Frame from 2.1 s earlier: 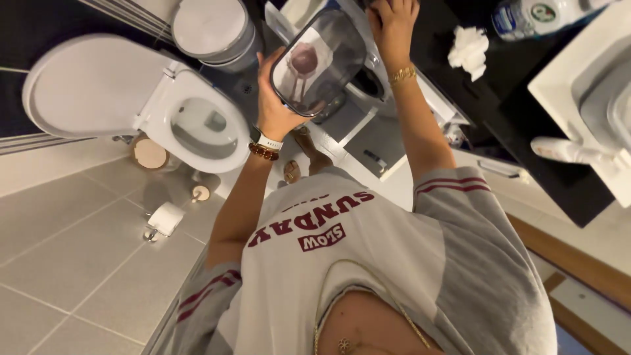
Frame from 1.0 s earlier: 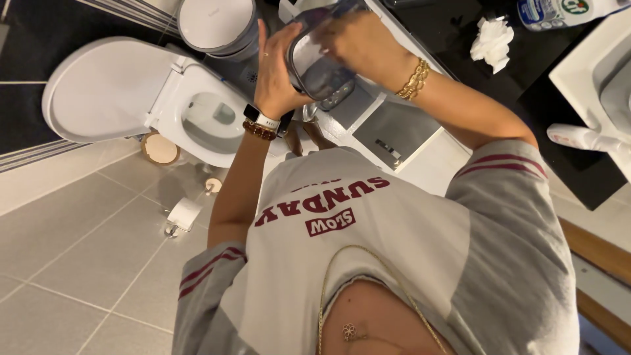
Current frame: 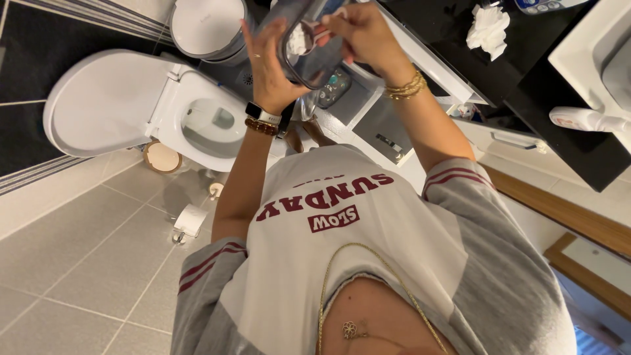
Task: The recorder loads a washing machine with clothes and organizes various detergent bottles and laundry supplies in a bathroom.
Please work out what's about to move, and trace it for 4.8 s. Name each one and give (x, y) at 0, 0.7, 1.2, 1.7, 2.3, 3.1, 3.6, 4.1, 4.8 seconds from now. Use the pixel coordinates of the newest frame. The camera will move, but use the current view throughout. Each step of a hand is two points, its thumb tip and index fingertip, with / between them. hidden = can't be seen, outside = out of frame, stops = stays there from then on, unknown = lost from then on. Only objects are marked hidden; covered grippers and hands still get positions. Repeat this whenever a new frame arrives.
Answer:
clear gray detergent container: (308, 44) (276, 51) (276, 57) (277, 58) (292, 53) outside outside outside outside
pink measuring scoop: (302, 37) (335, 20) (337, 21) (338, 22) outside stops
left hand: (324, 72)/(279, 23) (298, 83)/(241, 47) (296, 88)/(239, 54) (297, 87)/(243, 52) (306, 90)/(255, 50) (385, 5)/outside outside outside outside
right hand: (325, 19)/(323, 35) (366, 18)/(355, 24) (343, 37)/(337, 23) (368, 17)/(358, 27) outside unknown

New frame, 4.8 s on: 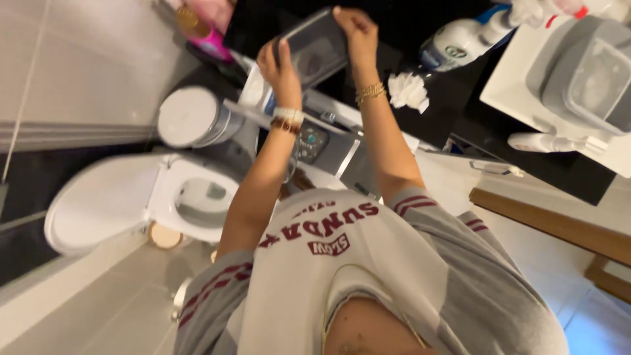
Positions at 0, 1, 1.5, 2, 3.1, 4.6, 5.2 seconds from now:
clear gray detergent container: (314, 51) (437, 208) (490, 177) (479, 97) (468, 59) hidden (492, 72)
gray container lid: (314, 46) (431, 203) (484, 175) (474, 97) (467, 57) hidden hidden
small opened detergent pouch: hidden (440, 131) (440, 131) hidden (453, 120) (512, 75) (512, 75)
left hand: (283, 40)/(277, 34) (415, 182)/(412, 177) (449, 173)/(442, 164) (459, 131)/(454, 113) (439, 122)/(441, 114) (477, 76)/(468, 62) (466, 99)/(460, 84)
right hand: (335, 12)/(333, 16) (456, 206)/(460, 210) (501, 189)/(501, 191) (490, 103)/(495, 106) (485, 53)/(486, 53) (473, 72)/(485, 60) (480, 95)/(478, 86)

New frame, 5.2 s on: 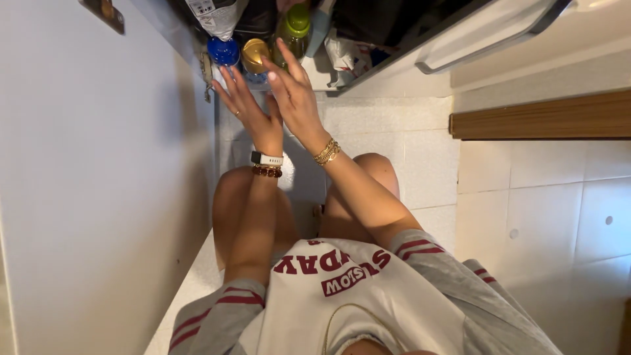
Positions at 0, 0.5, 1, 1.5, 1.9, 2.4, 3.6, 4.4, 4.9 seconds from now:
white cabinet door: (104, 177) (104, 177) (104, 177) (104, 177) (104, 177) (104, 177) (104, 177) (198, 68) outside
left hand: (266, 90)/(232, 67) (266, 87)/(227, 69) (266, 87)/(230, 68) (266, 84)/(233, 66) (268, 83)/(238, 63) (268, 86)/(232, 70) outside (314, 209)/(297, 172) (415, 39)/outside
right hand: (272, 76)/(265, 58) (260, 83)/(264, 51) (257, 88)/(260, 58) (255, 90)/(257, 62) (258, 89)/(258, 64) (263, 84)/(265, 53) (94, 163)/(54, 111) (341, 243)/(329, 186) (470, 43)/outside

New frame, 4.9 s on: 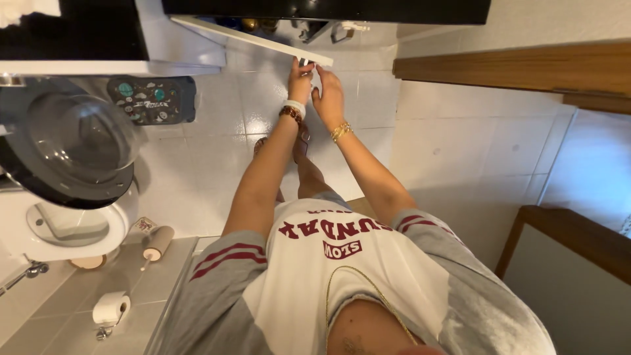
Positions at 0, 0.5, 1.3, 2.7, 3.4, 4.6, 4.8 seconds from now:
white cabinet door: (256, 42) (269, 39) (281, 31) (281, 31) hidden hidden hidden
left hand: (311, 73)/(298, 50) (315, 64)/(295, 45) (283, 98)/(258, 75) (88, 164)/(21, 164) outside outside outside
right hand: (316, 88)/(317, 63) (316, 64)/(322, 29) (280, 86)/(273, 70) (73, 145)/(60, 131) outside outside outside

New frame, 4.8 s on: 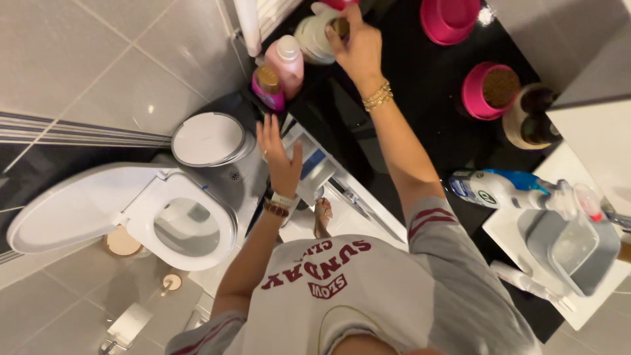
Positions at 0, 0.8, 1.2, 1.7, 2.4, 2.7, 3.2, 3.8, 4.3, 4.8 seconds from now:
cream fabric softener bottle: (317, 39) (391, 220) (405, 290) (388, 261) (375, 254) (356, 241) (344, 243) (362, 233) (357, 217) (357, 219)
gold bottle cap: (339, 29) (438, 237) (475, 308) (474, 331) (457, 238) (415, 158) (398, 151) (412, 188) stops
left hand: (299, 140)/(274, 118) (399, 235)/(381, 189) (406, 313)/(429, 254) (398, 285)/(397, 235) (385, 276)/(384, 223) (371, 264)/(354, 220) (360, 258)/(333, 228) (367, 259)/(355, 215) (364, 228)/(347, 206) (360, 225)/(349, 209)
right hand: (328, 28)/(342, 16) (406, 204)/(429, 203) (439, 283)/(459, 262) (438, 287)/(430, 263) (461, 218)/(460, 200) (423, 154)/(415, 142) (386, 152)/(402, 137) (361, 257)/(367, 217) (356, 235)/(371, 202) (356, 236)/(367, 205)

